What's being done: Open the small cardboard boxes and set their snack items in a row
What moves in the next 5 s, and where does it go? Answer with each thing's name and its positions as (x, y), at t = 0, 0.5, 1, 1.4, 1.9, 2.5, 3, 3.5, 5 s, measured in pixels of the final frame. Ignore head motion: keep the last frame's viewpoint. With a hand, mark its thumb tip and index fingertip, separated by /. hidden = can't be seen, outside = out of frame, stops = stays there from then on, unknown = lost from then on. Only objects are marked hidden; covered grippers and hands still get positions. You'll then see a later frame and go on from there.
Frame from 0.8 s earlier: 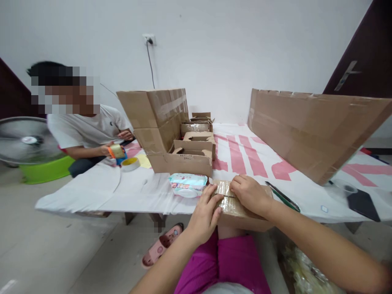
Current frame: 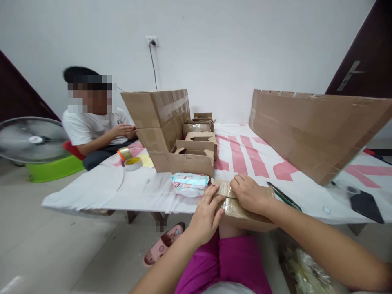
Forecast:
small cardboard box with slit tape: (243, 207) (244, 207) (246, 208) (249, 214) (249, 212) (249, 205) (249, 204) (249, 208) (245, 202)
light blue and pink soft pack: (190, 185) (190, 185) (190, 185) (190, 185) (190, 185) (190, 185) (190, 185) (190, 185) (202, 160)
open empty cardboard box: (186, 160) (186, 160) (186, 160) (186, 160) (186, 160) (186, 160) (186, 160) (186, 160) (200, 144)
left hand: (221, 208)/(226, 199) (221, 209)/(225, 200) (221, 210)/(225, 200) (221, 216)/(227, 206) (221, 213)/(226, 204) (221, 195)/(224, 185) (221, 198)/(221, 183) (222, 204)/(219, 186) (204, 169)/(197, 155)
right hand: (237, 188)/(233, 191) (252, 194)/(251, 201) (282, 244)/(284, 241) (268, 288)/(270, 289) (262, 285)/(257, 279) (263, 278)/(251, 276) outside (268, 268)/(263, 267) unknown

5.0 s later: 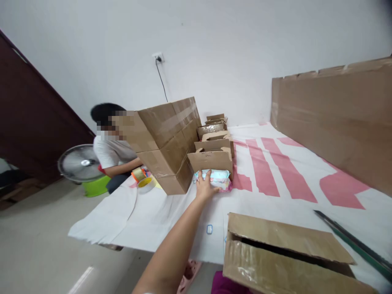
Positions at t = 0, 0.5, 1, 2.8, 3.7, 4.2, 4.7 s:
small cardboard box with slit tape: (288, 257) (288, 257) (288, 257) (285, 283) outside outside outside
light blue and pink soft pack: (215, 179) (217, 169) (215, 170) (210, 181) stops
white Super Meal snack pack: hidden hidden hidden outside outside outside (275, 293)
open empty cardboard box: (210, 160) (213, 151) (206, 160) stops
left hand: (219, 189)/(209, 172) (220, 176)/(211, 162) (220, 180)/(214, 164) outside outside outside outside

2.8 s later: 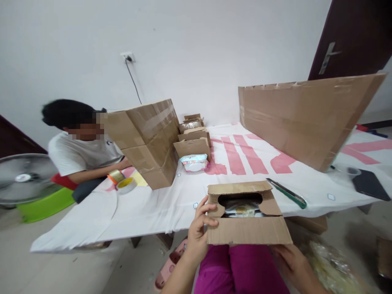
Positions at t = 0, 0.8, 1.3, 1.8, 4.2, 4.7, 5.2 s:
small cardboard box with slit tape: (245, 215) (246, 219) (246, 218) (247, 222) (192, 170) stops
white Super Meal snack pack: (242, 212) (242, 212) (242, 212) (238, 218) (248, 198) (223, 131) (206, 193)
left hand: (216, 226)/(215, 226) (216, 231)/(215, 232) (217, 228)/(216, 228) (217, 232)/(216, 230) (240, 204)/(236, 193) (212, 137)/(209, 131) (191, 199)/(190, 192)

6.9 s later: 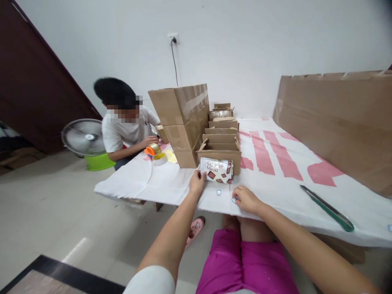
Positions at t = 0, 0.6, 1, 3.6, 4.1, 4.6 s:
small blue-edged white label: (235, 199) (222, 189) (221, 189) hidden hidden hidden
small blue-edged white label: (390, 228) (390, 228) (390, 228) (390, 228) outside (379, 215)
right hand: (236, 200)/(233, 199) (220, 190)/(222, 190) (217, 190)/(219, 189) (262, 226)/(259, 220) (391, 222)/outside (370, 212)/(373, 213)

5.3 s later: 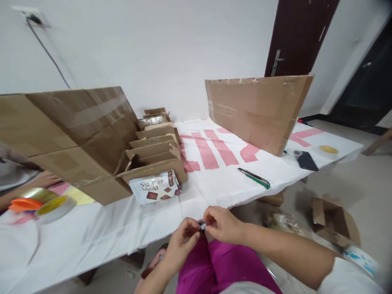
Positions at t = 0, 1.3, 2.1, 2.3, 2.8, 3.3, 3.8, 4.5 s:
green utility knife: (255, 178) (255, 178) (251, 176) (251, 177) (250, 177) (248, 178) (255, 177) (264, 168)
left hand: (201, 232)/(197, 232) (104, 215)/(97, 212) (148, 214)/(146, 212) stops
right hand: (210, 228)/(207, 225) (203, 205)/(204, 207) (247, 180)/(240, 178) (243, 183)/(241, 179) (241, 180)/(241, 178) (244, 178)/(241, 178) (254, 175)/(254, 169) (261, 173)/(262, 173)

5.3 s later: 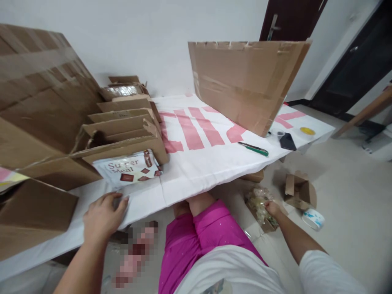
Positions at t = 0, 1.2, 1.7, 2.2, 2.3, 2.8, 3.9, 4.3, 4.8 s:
green utility knife: (254, 149) (254, 149) (254, 149) (254, 149) (254, 149) (254, 149) (240, 143) (137, 177) (138, 181)
small tape-sealed cardboard box: (32, 216) (32, 216) (32, 216) outside outside (77, 225) (191, 185) stops
left hand: (126, 197)/(121, 196) (124, 198)/(122, 196) (121, 213)/(122, 204) outside outside outside (159, 200)/(148, 184) (157, 199)/(145, 185) (155, 198)/(143, 186)
right hand: (257, 204)/(257, 203) (230, 164)/(231, 161) (229, 166)/(234, 163) (230, 166)/(232, 164) (230, 166)/(232, 164) (231, 165)/(231, 165) (243, 144)/(242, 142) (185, 163)/(167, 160) (178, 163)/(164, 165)

